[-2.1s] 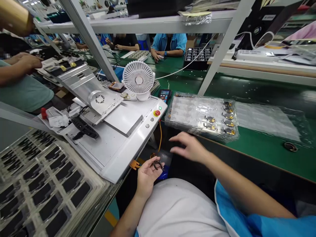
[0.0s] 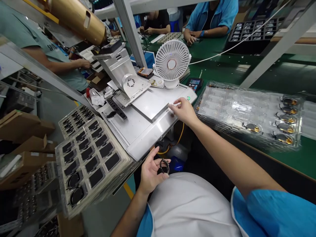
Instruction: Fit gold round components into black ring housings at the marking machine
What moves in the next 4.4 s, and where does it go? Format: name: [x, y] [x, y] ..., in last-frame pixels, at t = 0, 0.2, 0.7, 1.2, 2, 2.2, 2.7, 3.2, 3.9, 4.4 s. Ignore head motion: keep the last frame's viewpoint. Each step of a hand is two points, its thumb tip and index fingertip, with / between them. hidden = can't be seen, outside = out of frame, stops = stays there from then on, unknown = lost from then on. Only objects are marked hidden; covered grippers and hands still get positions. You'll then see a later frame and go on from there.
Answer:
black ring housing: [164, 167] [173, 167] [175, 166] [169, 162] [167, 160] [167, 160] [166, 159] [162, 155] stops
round dark component with gold connector: [159, 146] [163, 143] [172, 141] [174, 146] [167, 160] [167, 160] [166, 159] [162, 155] stops
left hand: [168, 176]/[159, 148] [176, 174]/[164, 146] [179, 176]/[172, 148] [174, 172]/[166, 150] [170, 171]/[161, 153] [170, 171]/[161, 153] [169, 169]/[159, 153] [166, 162]/[157, 149] [167, 161]/[153, 143] [168, 159]/[155, 143]
right hand: [167, 109]/[173, 109] [164, 141]/[164, 140] [170, 144]/[172, 143] [171, 147]/[176, 148] [167, 161]/[171, 153] [167, 161]/[171, 153] [162, 161]/[170, 156] [157, 156]/[167, 154] [159, 135]/[169, 137] [161, 153]/[169, 154]

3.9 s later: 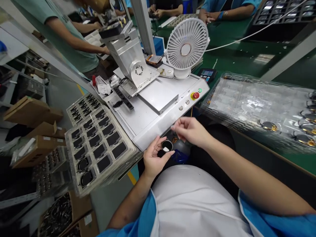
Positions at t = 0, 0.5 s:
right hand: [167, 126]/[177, 129] [168, 145]/[175, 146]

